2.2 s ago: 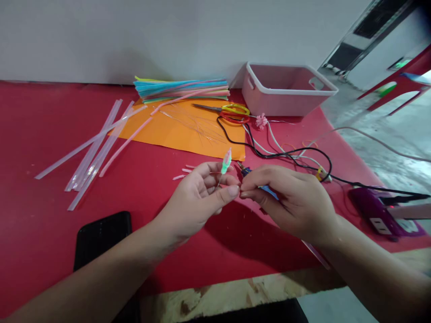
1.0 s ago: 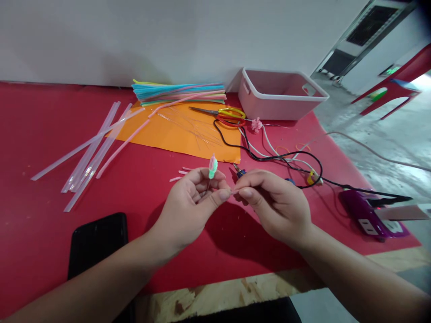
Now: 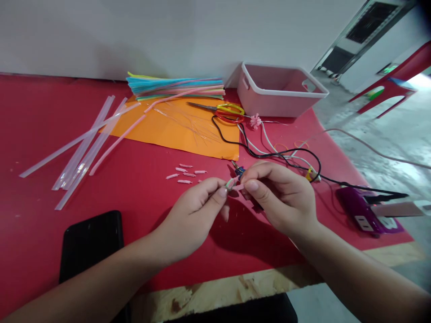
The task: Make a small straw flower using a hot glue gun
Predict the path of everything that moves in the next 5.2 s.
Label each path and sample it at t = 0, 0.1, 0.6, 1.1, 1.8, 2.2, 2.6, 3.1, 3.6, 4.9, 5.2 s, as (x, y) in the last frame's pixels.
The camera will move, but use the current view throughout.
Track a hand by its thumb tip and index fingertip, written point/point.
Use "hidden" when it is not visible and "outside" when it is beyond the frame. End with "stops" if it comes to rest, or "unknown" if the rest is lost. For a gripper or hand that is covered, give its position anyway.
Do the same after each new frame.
left hand: (231, 186)/(228, 206) (230, 186)/(230, 205) (231, 189)/(230, 212) (235, 192)/(233, 214) (232, 191)/(229, 210) (231, 194)/(239, 196) (231, 190)/(236, 204) (233, 188)/(238, 207) (234, 191)/(236, 212) (234, 196)/(237, 200) (233, 198)/(235, 195)
right hand: (245, 182)/(243, 188) (243, 182)/(241, 188) (242, 185)/(241, 189) (242, 184)/(239, 191) (242, 185)/(241, 188) (236, 191)/(242, 184) (238, 190)/(240, 185) (239, 192)/(240, 184) (242, 188)/(242, 189) (253, 192)/(247, 187) (247, 191)/(246, 191)

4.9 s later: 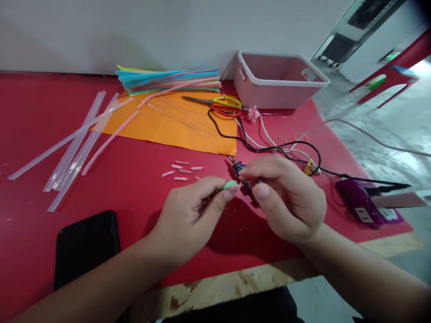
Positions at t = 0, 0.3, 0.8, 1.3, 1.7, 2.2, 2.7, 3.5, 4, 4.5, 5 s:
green and pink flower bud on wire stem: (232, 186) (230, 184) (233, 191) (237, 198) (235, 194) (237, 199) (233, 192) (230, 193) (233, 186) (220, 171) (215, 161)
blue hot glue gun: (242, 172) (242, 172) (242, 172) (242, 172) (242, 172) (242, 172) (242, 172) (242, 172) (242, 172) (255, 185) (280, 166)
left hand: (230, 193)/(234, 196) (229, 195)/(231, 192) (229, 195)/(231, 201) (234, 199)/(230, 209) (231, 198)/(230, 206) (233, 201)/(225, 216) (230, 196)/(225, 212) (239, 202)/(237, 205) (234, 189)/(228, 216) (222, 176)/(217, 185) (216, 171)/(209, 171)
right hand: (249, 188)/(243, 184) (243, 187)/(242, 188) (244, 193)/(242, 196) (247, 194)/(246, 205) (254, 191)/(242, 196) (241, 192)/(242, 201) (249, 181)/(238, 185) (237, 191)/(234, 190) (264, 157)/(250, 169) (270, 187)/(257, 166) (271, 180)/(267, 165)

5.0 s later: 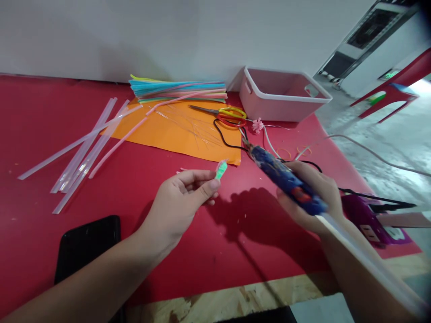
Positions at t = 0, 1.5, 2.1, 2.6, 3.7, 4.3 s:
blue hot glue gun: (286, 179) (292, 212) (298, 209) (295, 214) (297, 207) (297, 211)
right hand: (276, 192)/(273, 177) (280, 211)/(278, 204) (283, 207)/(283, 203) (282, 210)/(281, 206) (283, 207)/(284, 204) (284, 211)/(286, 206)

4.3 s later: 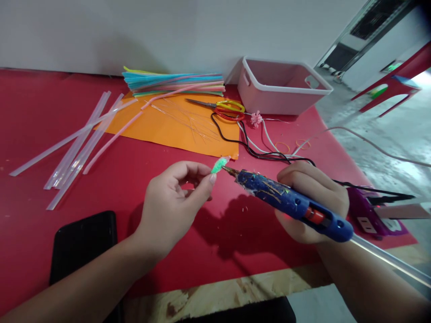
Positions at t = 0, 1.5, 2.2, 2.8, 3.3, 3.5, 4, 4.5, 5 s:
green and pink flower bud on wire stem: (220, 165) (224, 171) (189, 139) (173, 132) (176, 140) (189, 144) (185, 146) (202, 156) (223, 173)
blue hot glue gun: (293, 204) (299, 207) (269, 194) (253, 197) stops
short pink petal piece: hidden hidden hidden hidden hidden hidden (223, 187) (235, 185) (237, 181)
left hand: (215, 176)/(210, 176) (214, 181)/(213, 188) (195, 153)/(189, 162) (183, 139)/(179, 156) (202, 162)/(191, 167) (218, 180)/(198, 179) (225, 182)/(195, 180) (204, 159)/(217, 178) (219, 182)/(216, 185)
right hand: (280, 203)/(283, 198) (283, 206)/(282, 200) (272, 193)/(258, 186) (225, 174)/(224, 175) (219, 174)/(212, 181) (223, 181)/(219, 187) (229, 191)/(223, 190) (246, 185)/(237, 186) (244, 183)/(244, 185)

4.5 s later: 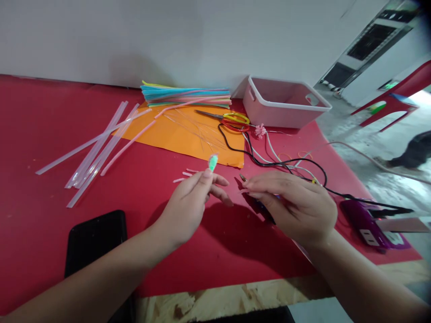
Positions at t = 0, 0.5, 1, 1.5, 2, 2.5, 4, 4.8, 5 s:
green and pink flower bud on wire stem: (213, 163) (232, 180) (238, 186) (238, 187) (238, 190) (241, 194) (247, 200) (215, 158) (210, 151)
left hand: (215, 166)/(226, 184) (227, 188)/(225, 190) (235, 194)/(226, 201) (233, 194)/(229, 201) (235, 198)/(224, 203) (237, 200)/(231, 206) (244, 207)/(239, 208) (220, 164)/(208, 159) (220, 160)/(207, 154)
right hand: (254, 191)/(246, 192) (252, 190)/(252, 191) (260, 186)/(251, 193) (255, 186)/(251, 190) (250, 195)/(251, 198) (255, 203)/(256, 202) (255, 196)/(258, 207) (240, 183)/(236, 185) (217, 189)/(217, 194)

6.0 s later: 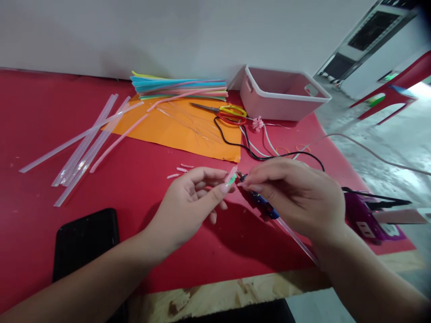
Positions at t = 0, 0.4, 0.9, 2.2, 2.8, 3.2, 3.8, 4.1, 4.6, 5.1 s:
green and pink flower bud on wire stem: (231, 178) (235, 185) (234, 184) (236, 188) (237, 188) (237, 188) (235, 184) (235, 185) (232, 178) (231, 177)
left hand: (236, 185)/(228, 180) (234, 193)/(236, 186) (231, 192)/(233, 186) (229, 196)/(237, 189) (231, 194)/(236, 191) (231, 196)/(234, 194) (226, 192)/(228, 186) (226, 192)/(228, 185) (225, 189)/(228, 181) (223, 187)/(226, 180)
right hand: (252, 184)/(246, 186) (255, 193)/(242, 198) (246, 193)/(240, 194) (259, 188)/(241, 191) (253, 185)/(244, 190) (250, 189)/(244, 192) (285, 160)/(279, 172) (272, 182)/(293, 170) (282, 175)/(304, 173) (276, 194)/(291, 178)

